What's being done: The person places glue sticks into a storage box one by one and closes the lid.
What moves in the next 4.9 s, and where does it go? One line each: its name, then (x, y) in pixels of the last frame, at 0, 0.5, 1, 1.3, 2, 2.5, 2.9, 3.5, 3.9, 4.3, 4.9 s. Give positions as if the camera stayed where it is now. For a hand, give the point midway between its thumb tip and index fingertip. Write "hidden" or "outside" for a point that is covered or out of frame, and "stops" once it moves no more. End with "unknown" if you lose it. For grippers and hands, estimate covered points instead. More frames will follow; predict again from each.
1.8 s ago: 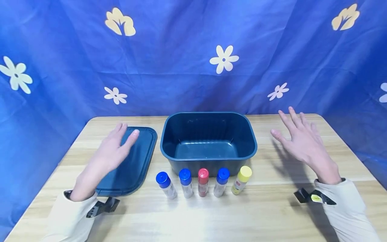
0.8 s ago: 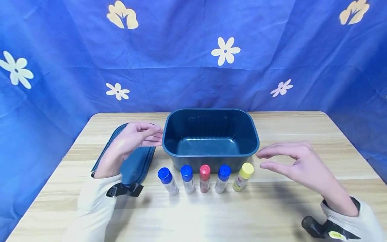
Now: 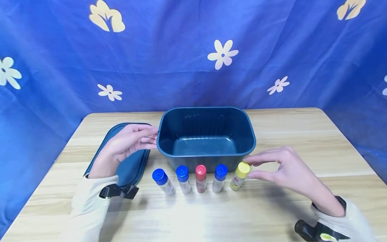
yellow-capped glue stick: (239, 176) (238, 179) (239, 176) (242, 176) (247, 168) (248, 155) (251, 148) (248, 136) (243, 131) (239, 126) (236, 124)
right hand: (238, 171) (230, 175) (231, 172) (236, 170) (244, 160) (248, 147) (250, 137) (250, 123) (243, 117) (238, 112) (233, 109)

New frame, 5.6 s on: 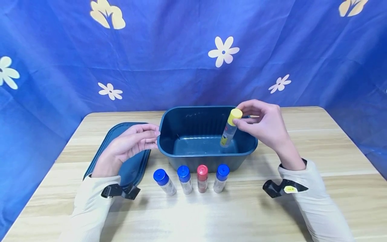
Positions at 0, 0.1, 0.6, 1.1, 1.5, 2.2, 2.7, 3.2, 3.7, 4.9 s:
yellow-capped glue stick: (231, 128) (230, 129) (227, 133) (227, 135) stops
right hand: (227, 115) (225, 117) (219, 122) (218, 125) (218, 128) (217, 129) (217, 127) (220, 125) (224, 130) (217, 170)

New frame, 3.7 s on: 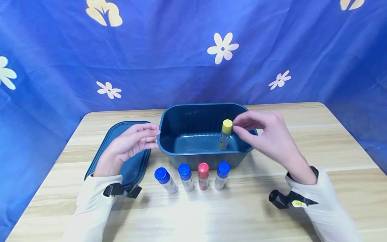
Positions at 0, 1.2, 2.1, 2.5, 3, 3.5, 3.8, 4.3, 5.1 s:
right hand: (224, 128) (217, 168) (211, 170) (210, 170) (210, 172) (210, 172) (209, 174) (209, 175) (211, 172)

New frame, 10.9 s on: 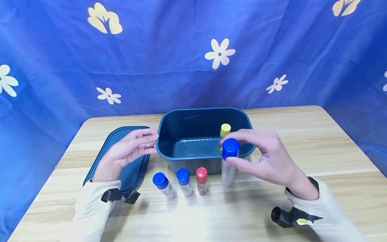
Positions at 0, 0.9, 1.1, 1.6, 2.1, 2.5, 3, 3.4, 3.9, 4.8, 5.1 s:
blue-capped glue stick: (230, 163) (230, 140) (229, 135) (228, 135) (225, 132) (224, 131) (221, 128) (217, 129) (213, 132) (210, 139) (212, 143)
right hand: (213, 152) (217, 122) (217, 118) (216, 119) (215, 120) (215, 119) (213, 119) (207, 120) (202, 122) (196, 135) (198, 140)

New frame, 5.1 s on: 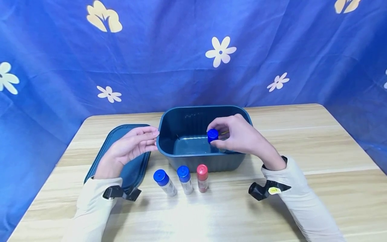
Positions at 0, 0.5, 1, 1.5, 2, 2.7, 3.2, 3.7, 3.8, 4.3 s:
right hand: (199, 139) (202, 143) (203, 144) (204, 141) (215, 138) (200, 176) (194, 176) (190, 177) stops

